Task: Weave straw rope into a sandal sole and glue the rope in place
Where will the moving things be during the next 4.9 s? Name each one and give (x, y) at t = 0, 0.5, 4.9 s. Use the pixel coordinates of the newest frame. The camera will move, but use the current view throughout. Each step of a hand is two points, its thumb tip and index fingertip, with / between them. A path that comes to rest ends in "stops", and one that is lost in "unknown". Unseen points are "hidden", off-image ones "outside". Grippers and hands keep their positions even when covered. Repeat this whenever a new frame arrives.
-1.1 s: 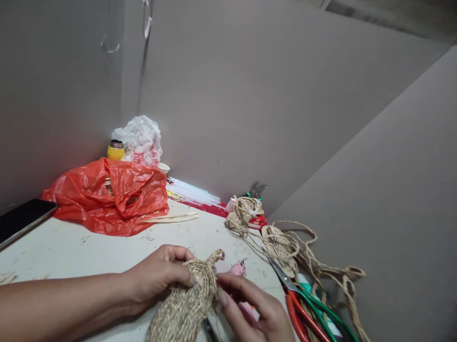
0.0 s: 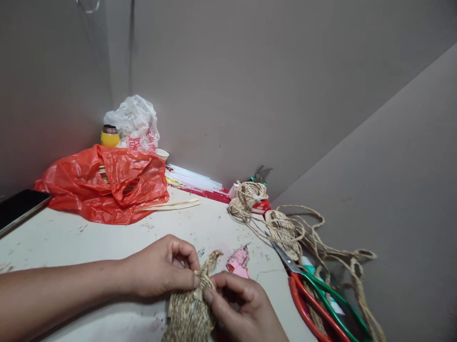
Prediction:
woven straw sandal sole: (190, 312) (192, 312) (191, 290)
left hand: (200, 287)/(197, 282) (203, 288)/(201, 281) (195, 255)/(194, 255)

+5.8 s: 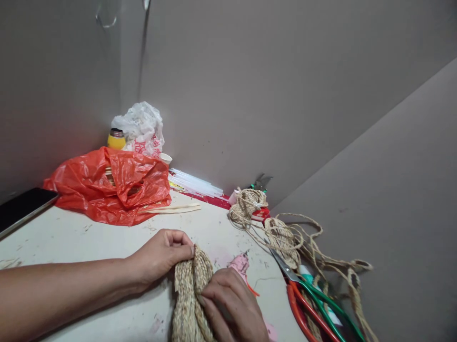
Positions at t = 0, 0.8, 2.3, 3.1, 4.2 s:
woven straw sandal sole: (191, 296) (195, 293) (201, 293) (200, 293) (203, 285)
left hand: (198, 253)/(194, 256) (201, 248)/(193, 251) (218, 299)/(225, 277) (220, 298)/(228, 282) (215, 276)/(220, 273)
right hand: (210, 297)/(201, 300) (206, 283)/(203, 286) (209, 280)/(210, 279) (212, 282)/(210, 282) (210, 285)/(211, 279)

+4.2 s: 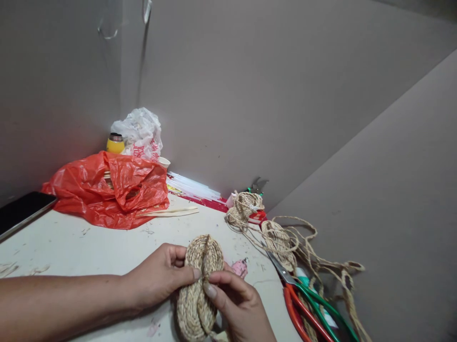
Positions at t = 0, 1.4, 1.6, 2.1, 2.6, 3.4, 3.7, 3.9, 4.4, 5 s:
woven straw sandal sole: (199, 287) (206, 281) (207, 280) (206, 282) (201, 290) (200, 293) stops
left hand: (211, 278)/(216, 275) (208, 271)/(197, 261) (205, 271)/(192, 258) (199, 262)/(197, 259) (206, 290)/(204, 294) (204, 292)/(200, 297) (206, 289)/(199, 294) (205, 291)/(199, 295) (207, 286)/(199, 289) (208, 285)/(196, 292)
right hand: (206, 288)/(208, 282) (212, 279)/(218, 273) (214, 278)/(228, 275) (214, 278)/(227, 275) (206, 285)/(218, 287) (204, 288)/(217, 290) (204, 290)/(217, 290) stops

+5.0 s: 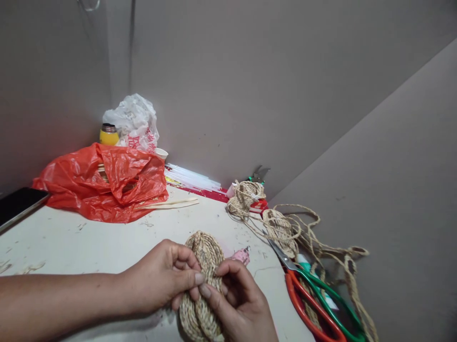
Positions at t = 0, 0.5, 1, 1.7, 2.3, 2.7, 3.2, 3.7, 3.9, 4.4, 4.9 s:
woven straw sandal sole: (203, 287) (202, 284) (202, 280) (194, 276) (192, 275) (192, 275) (191, 274) (191, 275) (191, 274) (191, 280) (193, 280)
left hand: (209, 277)/(197, 284) (211, 280)/(200, 285) (210, 271)/(199, 275) (208, 272)/(197, 273) (200, 251)/(190, 259) (200, 261)/(194, 267) (196, 263)/(189, 268) (198, 256)/(190, 269) (184, 240)/(183, 239) (179, 240)/(187, 239) (187, 240)/(190, 236)
right hand: (206, 284)/(219, 278) (206, 283)/(217, 276) (206, 283)/(213, 267) (209, 275)/(205, 258) (237, 279)/(233, 275) (209, 275)/(198, 273) (205, 270)/(198, 272) (196, 264)/(193, 270) (201, 258)/(198, 263) (203, 266)/(194, 266) (205, 274)/(192, 274)

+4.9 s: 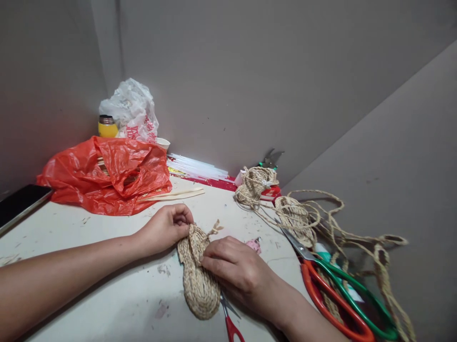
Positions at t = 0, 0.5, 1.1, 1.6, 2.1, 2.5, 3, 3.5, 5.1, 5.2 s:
woven straw sandal sole: (198, 273) (199, 276) (208, 289) (211, 295) (211, 295) (206, 288) (200, 290) (197, 292) (193, 287) (192, 287)
left hand: (191, 232)/(193, 227) (196, 234)/(198, 230) (192, 241)/(195, 243) (210, 270)/(222, 271) (209, 266)/(210, 265) (199, 255)/(200, 259) (193, 258)/(194, 260) (193, 257)/(192, 258) (193, 240)/(192, 240) (194, 239)/(192, 239)
right hand: (211, 267)/(197, 266) (206, 270)/(201, 277) (215, 274)/(213, 285) (220, 269)/(220, 276) (217, 265)/(217, 273) (252, 262)/(258, 278) (323, 326)/(320, 336) (318, 288)/(323, 277) unknown

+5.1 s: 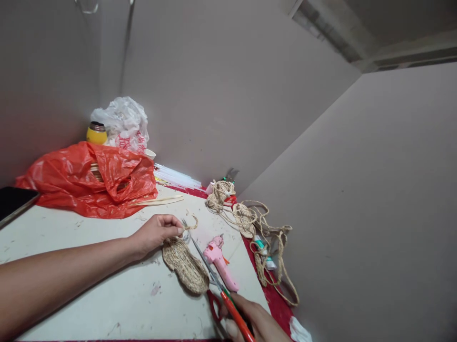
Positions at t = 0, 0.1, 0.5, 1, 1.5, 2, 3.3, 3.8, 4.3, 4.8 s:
large scissors with red and green handles: hidden hidden hidden (213, 278) (212, 281) (215, 283) hidden (253, 262) stops
left hand: (186, 233)/(183, 233) (186, 232)/(183, 233) (186, 231)/(184, 231) (189, 239)/(185, 237) (191, 241)/(187, 240) (190, 242)/(186, 241) (184, 235)/(181, 236) (187, 238)/(184, 239) (185, 243)/(185, 236) (184, 238)/(184, 217)

